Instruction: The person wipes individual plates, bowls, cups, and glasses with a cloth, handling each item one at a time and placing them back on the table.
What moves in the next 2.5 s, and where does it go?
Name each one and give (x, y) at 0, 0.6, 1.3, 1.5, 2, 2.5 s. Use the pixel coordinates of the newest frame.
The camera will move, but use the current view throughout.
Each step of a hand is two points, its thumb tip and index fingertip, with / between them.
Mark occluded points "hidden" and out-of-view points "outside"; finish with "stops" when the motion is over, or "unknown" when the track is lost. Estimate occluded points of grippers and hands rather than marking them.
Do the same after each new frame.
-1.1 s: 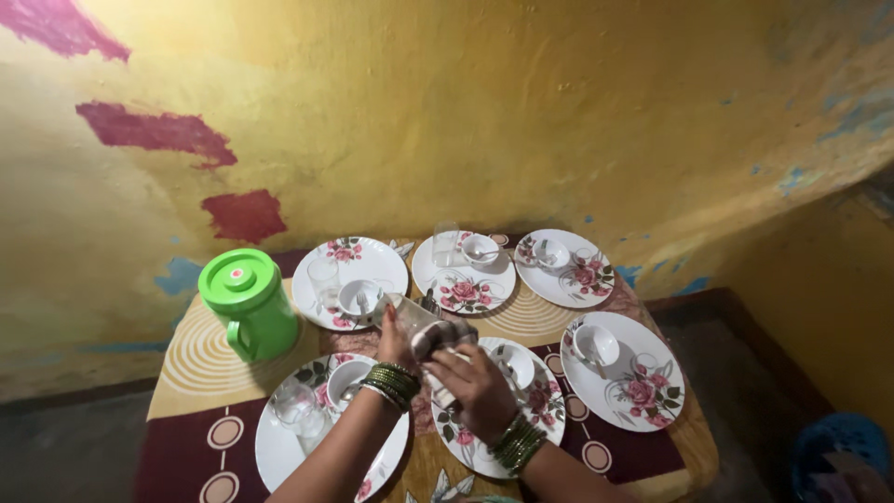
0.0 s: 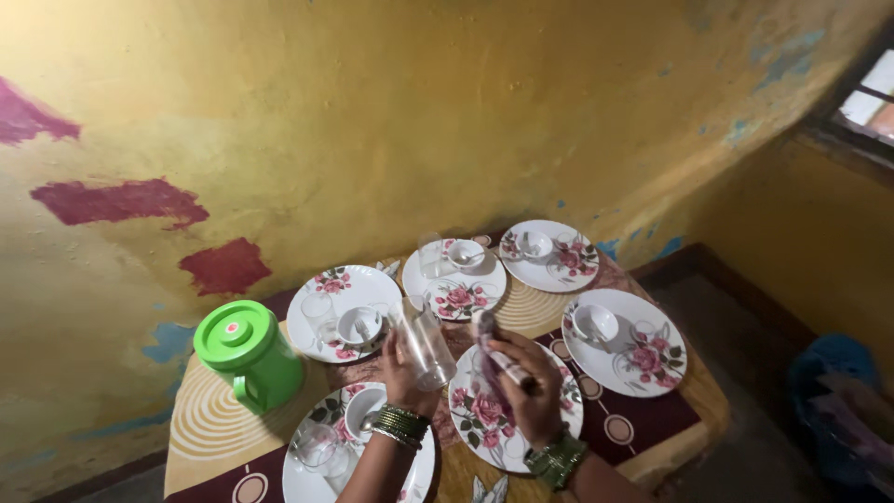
clear drinking glass: (423, 344) (417, 343) (409, 335) (441, 357) (433, 355) (419, 347)
checked wiping cloth: (492, 355) (448, 347) (431, 346) (468, 342) (457, 339) (442, 344)
left hand: (391, 333)/(419, 319) (395, 340)/(424, 331) (397, 345)/(431, 334) (406, 348)/(445, 344) (423, 352)/(429, 347) (411, 351)/(424, 343)
right hand: (498, 369)/(493, 352) (451, 372)/(445, 337) (448, 392)/(425, 365) (465, 356)/(460, 326) (459, 365)/(449, 336) (452, 380)/(440, 354)

